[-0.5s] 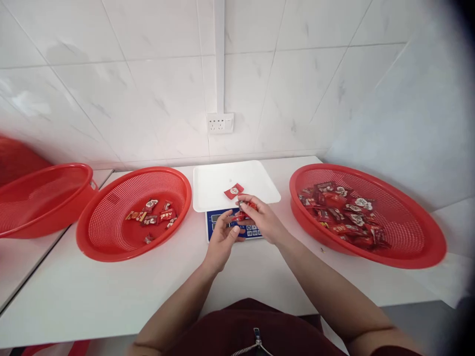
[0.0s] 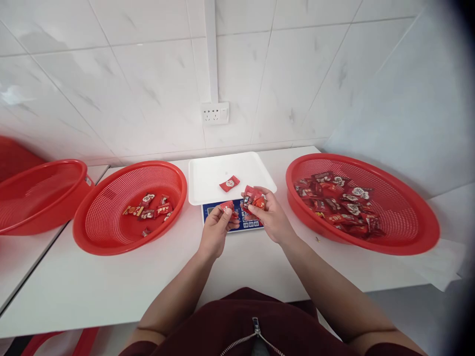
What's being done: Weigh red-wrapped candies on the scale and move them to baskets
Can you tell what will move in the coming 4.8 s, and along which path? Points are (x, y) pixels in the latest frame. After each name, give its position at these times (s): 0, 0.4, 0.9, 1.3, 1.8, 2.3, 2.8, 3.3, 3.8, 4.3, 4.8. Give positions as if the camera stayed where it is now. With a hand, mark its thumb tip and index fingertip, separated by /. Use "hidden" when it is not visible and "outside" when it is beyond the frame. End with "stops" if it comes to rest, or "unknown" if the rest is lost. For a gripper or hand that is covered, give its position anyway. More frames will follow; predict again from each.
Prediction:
dark red candy with black and white print: (250, 194) (245, 177) stops
small orange-red candy: (259, 202) (255, 179) (250, 211) (243, 180) (222, 166) stops
red candy with white lettering: (226, 207) (226, 211) (235, 217) (236, 219) (235, 222) (228, 170) (222, 176) stops
left hand: (231, 209)/(233, 210) (230, 213)/(233, 216) (237, 219)/(242, 218) (238, 220)/(240, 219) (239, 222)/(233, 223) (228, 213)/(228, 210) (232, 215)/(231, 214) (238, 217)/(235, 215) (238, 217)/(235, 216) (241, 222)/(242, 218) (242, 224)/(243, 211)
right hand: (248, 205)/(253, 188) (253, 183)/(247, 172) (246, 216)/(236, 200) (238, 187)/(237, 175) (234, 217)/(235, 223) (232, 163)/(230, 169) (284, 176)/(282, 168) (325, 200)/(326, 200) (314, 213)/(308, 200) (318, 188)/(312, 181) (240, 242)/(231, 214)

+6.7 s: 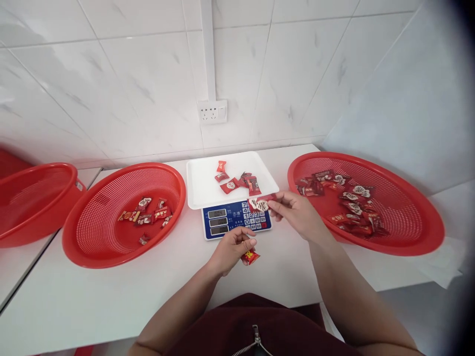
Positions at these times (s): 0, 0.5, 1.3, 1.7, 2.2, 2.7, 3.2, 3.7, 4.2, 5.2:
dark red candy with black and white print: (253, 186) hidden hidden hidden hidden hidden (248, 178) stops
red candy with large white label: (259, 204) (240, 188) stops
red and yellow candy: (249, 257) (252, 242) (251, 230) (246, 184) (231, 172) stops
left hand: (257, 239)/(255, 236) (258, 242)/(253, 235) (248, 232)/(246, 238) (247, 231)/(247, 231) (251, 235)/(253, 240) (251, 236)/(253, 240) (253, 238)/(253, 242) (254, 240)/(255, 242) (222, 197)/(224, 199) (246, 172)/(239, 165)
right hand: (265, 201)/(265, 203) (255, 227)/(247, 221) (255, 232)/(258, 236) (251, 185)/(254, 190) (234, 189)/(228, 179) (235, 177)/(226, 178) (254, 184)/(247, 175) (250, 196)/(243, 188) (271, 258)/(269, 264) (270, 263)/(261, 261)

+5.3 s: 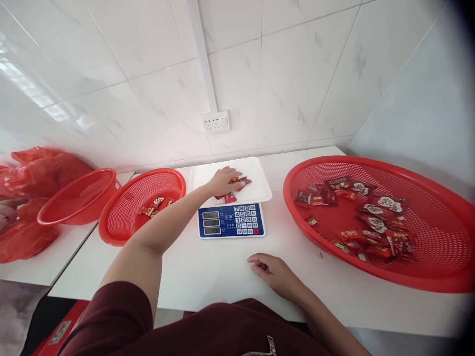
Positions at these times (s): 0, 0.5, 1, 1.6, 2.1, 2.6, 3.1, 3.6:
left hand: (244, 183)/(243, 175) (236, 185)/(237, 177) (233, 195)/(233, 176) (217, 185)/(220, 183) (212, 188)/(216, 183) (211, 186)/(215, 183) (207, 181)/(206, 186) (220, 231)/(223, 225)

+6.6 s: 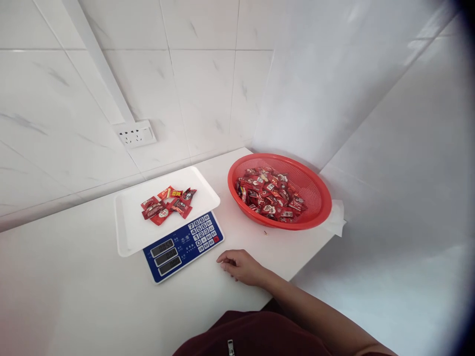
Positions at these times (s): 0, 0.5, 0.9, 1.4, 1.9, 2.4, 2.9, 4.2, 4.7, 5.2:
red candy with round white logo: (161, 215) (161, 215) (161, 215) (161, 215) (161, 215) (161, 215) (161, 215) hidden hidden (121, 217)
red candy with white lettering: (151, 206) (151, 206) (151, 206) (151, 206) (154, 207) (155, 203) (153, 210) (72, 284) stops
red candy with large white label: (182, 208) (182, 208) (182, 208) (182, 208) (182, 208) (182, 208) (182, 208) (182, 208) (185, 211) (110, 202)

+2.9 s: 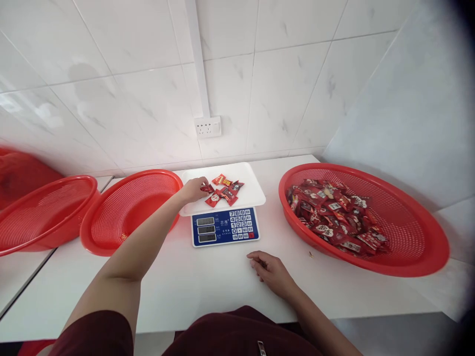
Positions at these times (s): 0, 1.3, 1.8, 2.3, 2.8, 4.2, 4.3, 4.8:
red candy with round white logo: (214, 199) hidden hidden (187, 185) hidden hidden hidden hidden
red candy with white lettering: (207, 188) (156, 215) stops
red candy with large white label: (229, 196) (229, 196) (231, 197) (184, 171) (159, 197) stops
red and yellow candy: (227, 183) (227, 183) (227, 183) (227, 183) (227, 183) (227, 183) (227, 183) (175, 187)
left hand: (208, 193)/(209, 188) (226, 198)/(230, 190) (220, 200)/(232, 192) (187, 178)/(191, 171) (140, 200)/(134, 186) (202, 195)/(202, 191) (219, 195)/(217, 188) (177, 190)/(179, 184)

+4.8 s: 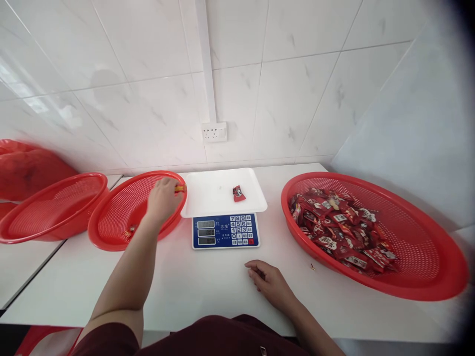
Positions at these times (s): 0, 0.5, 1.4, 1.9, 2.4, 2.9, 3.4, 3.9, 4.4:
dark red candy with black and white print: (238, 193) (239, 197) (157, 199) (167, 209) stops
red and yellow candy: (179, 189) (138, 228) stops
long pink and white snack packet: hidden hidden hidden hidden hidden hidden (253, 217) (220, 225) (232, 230)
left hand: (180, 192)/(183, 186) (229, 196)/(246, 193) (162, 198)/(162, 193) (240, 265)/(247, 262) (246, 274)/(252, 274) (247, 276)/(254, 275) (228, 232)/(240, 217) (213, 222)/(215, 218) (225, 232)/(223, 239)
right hand: (250, 272)/(244, 268) (250, 271)/(245, 267) (249, 273)/(244, 268) (286, 246)/(275, 241) (316, 216)/(304, 200) (302, 217)/(293, 203) (267, 241)/(266, 242) (233, 235)/(243, 209) (250, 217)/(253, 209)

